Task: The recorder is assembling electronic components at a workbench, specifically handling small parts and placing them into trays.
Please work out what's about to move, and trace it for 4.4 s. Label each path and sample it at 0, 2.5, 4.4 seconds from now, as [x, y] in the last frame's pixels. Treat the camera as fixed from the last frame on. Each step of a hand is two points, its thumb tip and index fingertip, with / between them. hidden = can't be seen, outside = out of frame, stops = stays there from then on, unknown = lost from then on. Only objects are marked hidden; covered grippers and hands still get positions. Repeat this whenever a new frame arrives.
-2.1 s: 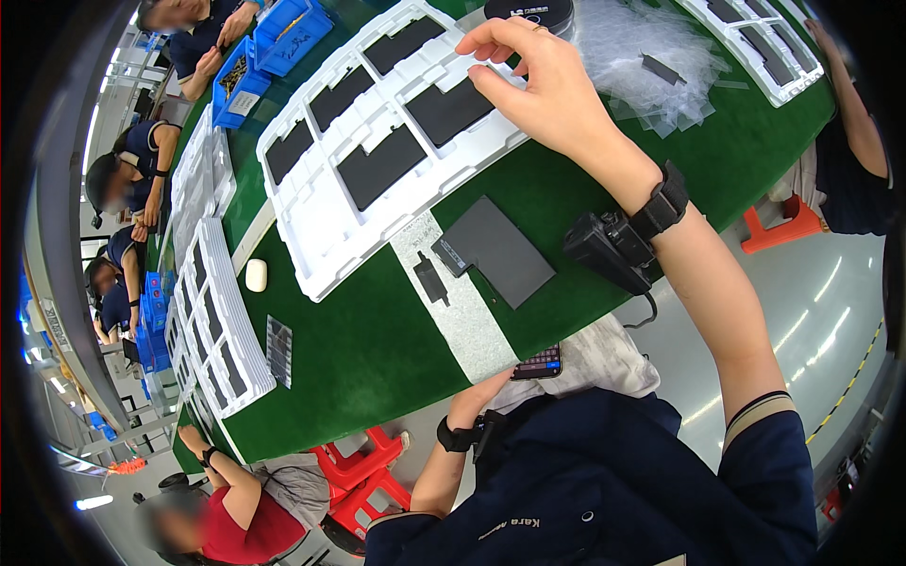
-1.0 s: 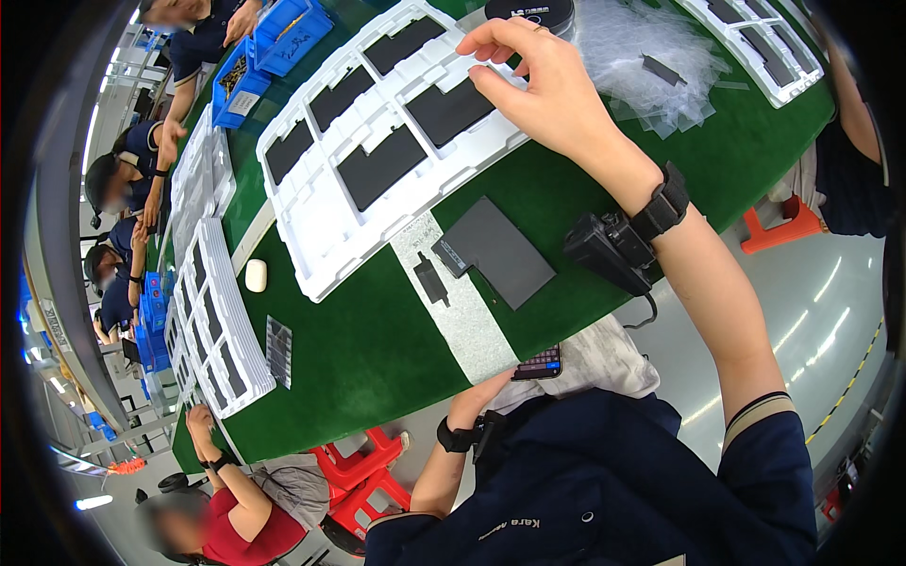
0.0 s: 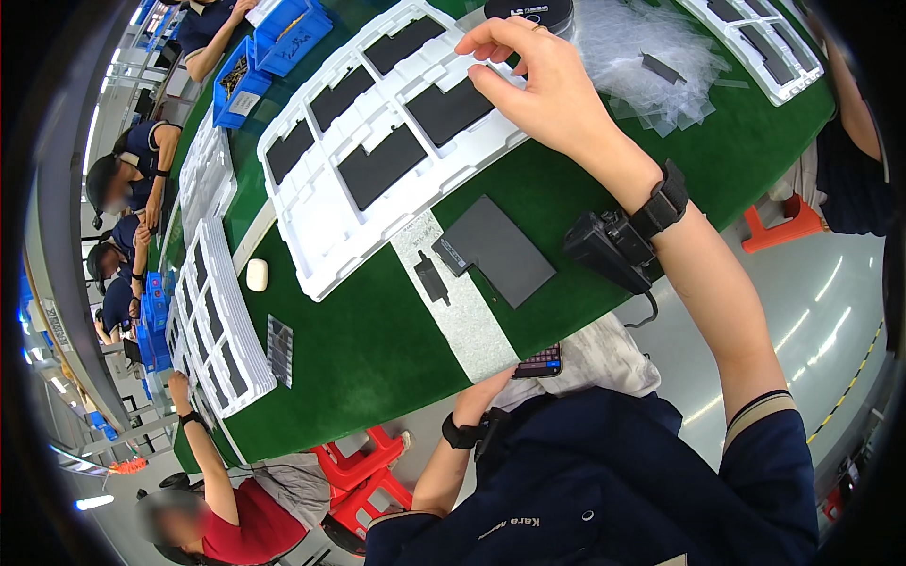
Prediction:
left hand: [516, 346]/[504, 330] [549, 361]/[538, 343] [519, 355]/[514, 344]

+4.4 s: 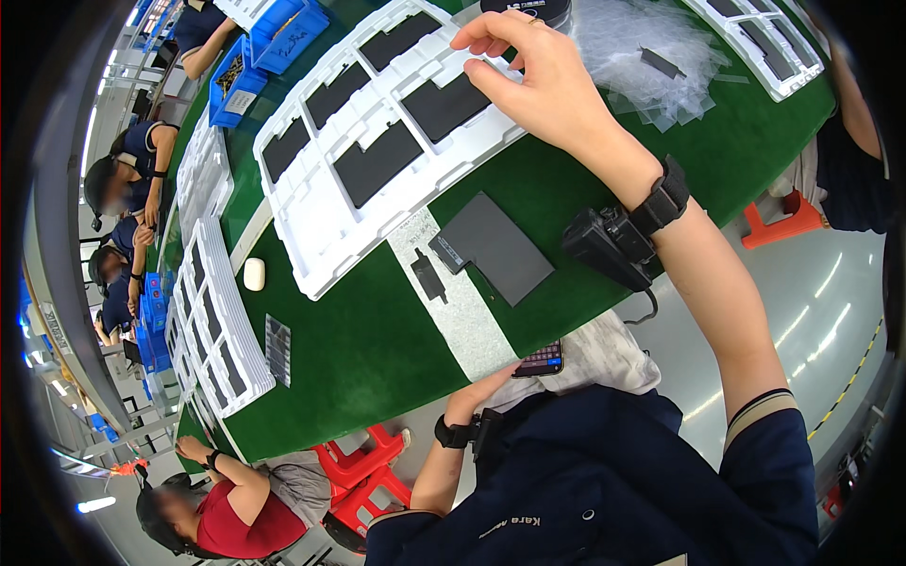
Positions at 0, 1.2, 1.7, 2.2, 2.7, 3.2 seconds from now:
left hand: [518, 352]/[513, 341] [513, 353]/[511, 346] [500, 354]/[493, 338] [519, 347]/[507, 331] [518, 345]/[506, 327] [526, 344]/[513, 327]

